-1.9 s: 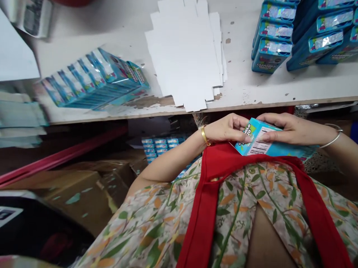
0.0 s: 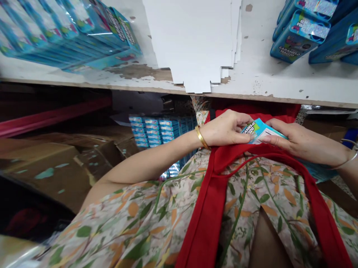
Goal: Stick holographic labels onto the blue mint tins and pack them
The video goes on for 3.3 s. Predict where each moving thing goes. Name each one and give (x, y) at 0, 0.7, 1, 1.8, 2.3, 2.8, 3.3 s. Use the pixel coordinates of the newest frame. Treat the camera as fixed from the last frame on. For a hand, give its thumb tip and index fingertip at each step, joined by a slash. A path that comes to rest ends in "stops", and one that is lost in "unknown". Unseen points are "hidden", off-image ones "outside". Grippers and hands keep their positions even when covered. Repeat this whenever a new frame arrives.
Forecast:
blue and white cardboard tray: (270, 136) (269, 136) (269, 134) (278, 125) (297, 71) (275, 99) (279, 100)
left hand: (254, 140)/(256, 135) (256, 139)/(252, 134) (253, 137)/(251, 131) (254, 122)/(263, 109) (252, 71)/(255, 71) (254, 33)/(241, 64) (259, 43)/(238, 75)
right hand: (262, 140)/(258, 134) (260, 141)/(262, 138) (258, 140)/(263, 140) (264, 127)/(265, 117) (258, 96)/(248, 84) unknown

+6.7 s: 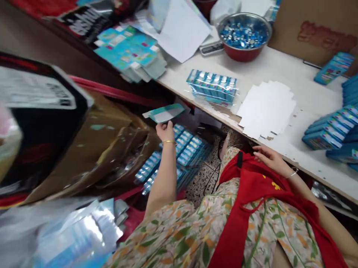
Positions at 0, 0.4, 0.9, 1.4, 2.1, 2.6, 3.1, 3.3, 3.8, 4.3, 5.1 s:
white and blue folding cardboard tray: (267, 109) (267, 109) (269, 111) (279, 120) (275, 122) (279, 126) (280, 120) (280, 121) (278, 116) (280, 116) (278, 113)
left hand: (174, 114)/(176, 117) (249, 137)/(252, 130) (249, 137)/(249, 132) (269, 150)/(267, 148) (251, 146)/(256, 143) (261, 141)/(260, 142) (267, 141)/(266, 144) (268, 140)/(266, 142) (271, 139)/(274, 138) (261, 147)/(264, 128) (270, 140)/(278, 132)
right hand: (255, 154)/(252, 150) (279, 149)/(274, 148) (281, 151)/(274, 150) (287, 156)/(292, 143) (278, 156)/(274, 150) (281, 152)/(274, 146) (276, 151)/(268, 147) (274, 158)/(270, 146) (278, 147)/(275, 137) (273, 147)/(268, 138) (273, 142)/(268, 141)

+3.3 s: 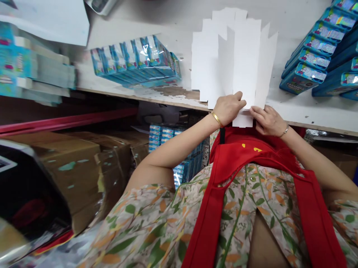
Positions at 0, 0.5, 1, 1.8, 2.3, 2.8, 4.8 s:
white and blue folding cardboard tray: (245, 73) (239, 65) (241, 65) (239, 61) (236, 73) (253, 105) (248, 76)
left hand: (240, 104)/(240, 107) (242, 102)/(246, 98) (235, 115)/(225, 92) (243, 104)/(250, 89) (248, 114)/(253, 106) (241, 91)/(244, 88) (240, 92)/(243, 90)
right hand: (255, 121)/(247, 110) (253, 108)/(247, 97) (249, 110)/(241, 101) (248, 104)/(244, 104) (259, 92)/(259, 75) (269, 108)/(262, 97) (251, 95)/(243, 91)

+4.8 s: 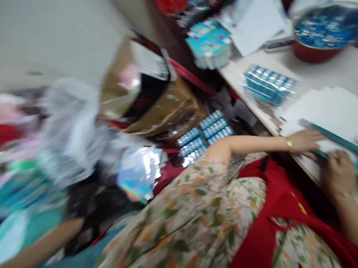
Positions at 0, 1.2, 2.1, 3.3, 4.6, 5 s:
white and blue folding cardboard tray: (331, 145) (325, 147) (318, 149) (336, 155) (339, 154) (336, 156)
left hand: (314, 150)/(313, 149) (308, 148)/(316, 146) (295, 132)/(307, 136) (305, 172)/(305, 174) (317, 175)/(312, 174) (311, 175)/(311, 174)
right hand: (324, 160)/(316, 151) (318, 157)/(324, 155) (291, 161)/(295, 156) (320, 180)/(316, 178) (317, 178)/(312, 176) (321, 181)/(340, 170)

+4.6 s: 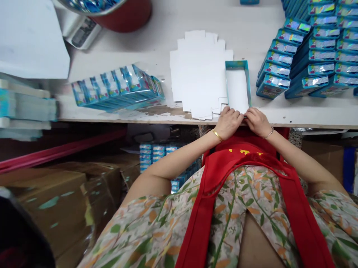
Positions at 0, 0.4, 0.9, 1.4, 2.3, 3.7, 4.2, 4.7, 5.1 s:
white and blue folding cardboard tray: (238, 88) (238, 91) (242, 119) (268, 131) (258, 123) (259, 105) (257, 103) (261, 96) (261, 95)
bunch of three blue mint tins: (275, 76) (275, 76) (275, 76) (273, 82) (267, 104) (270, 71) stops
bunch of three blue mint tins: (289, 37) (289, 37) (289, 37) (289, 37) (289, 37) (254, 40) (264, 104) (262, 102) (261, 102)
left hand: (240, 118)/(240, 119) (239, 121)/(241, 119) (270, 100)/(284, 55) (267, 101)/(280, 70) (261, 117)/(272, 81) (250, 78)/outside (254, 121)/(271, 89) (261, 123)/(274, 93) (279, 112)/(311, 87)
right hand: (244, 118)/(243, 119) (247, 119)/(248, 99) (255, 131)/(252, 115) (273, 147)/(277, 132) (266, 131)/(269, 116) (266, 116)/(269, 102) (267, 115)/(269, 99) (264, 119)/(265, 104) outside

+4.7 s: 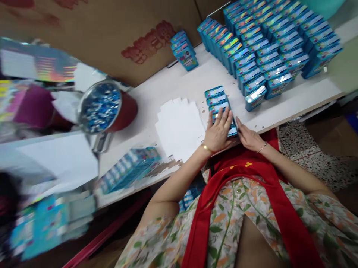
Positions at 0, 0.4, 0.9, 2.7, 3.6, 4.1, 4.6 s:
clear plastic sleeve: hidden outside (350, 67) (260, 121) (270, 130) (252, 146) (255, 135)
left hand: (235, 141)/(230, 114) (233, 131)/(237, 108) (262, 127)/(278, 109) (257, 124)/(254, 133) (258, 120)/(253, 117) unknown
right hand: (237, 135)/(232, 123) (335, 71)/(339, 70) (337, 73)/(334, 75) (262, 132)/(273, 118) (280, 124)/(278, 110) (244, 132)/(239, 125) (259, 129)/(252, 120)

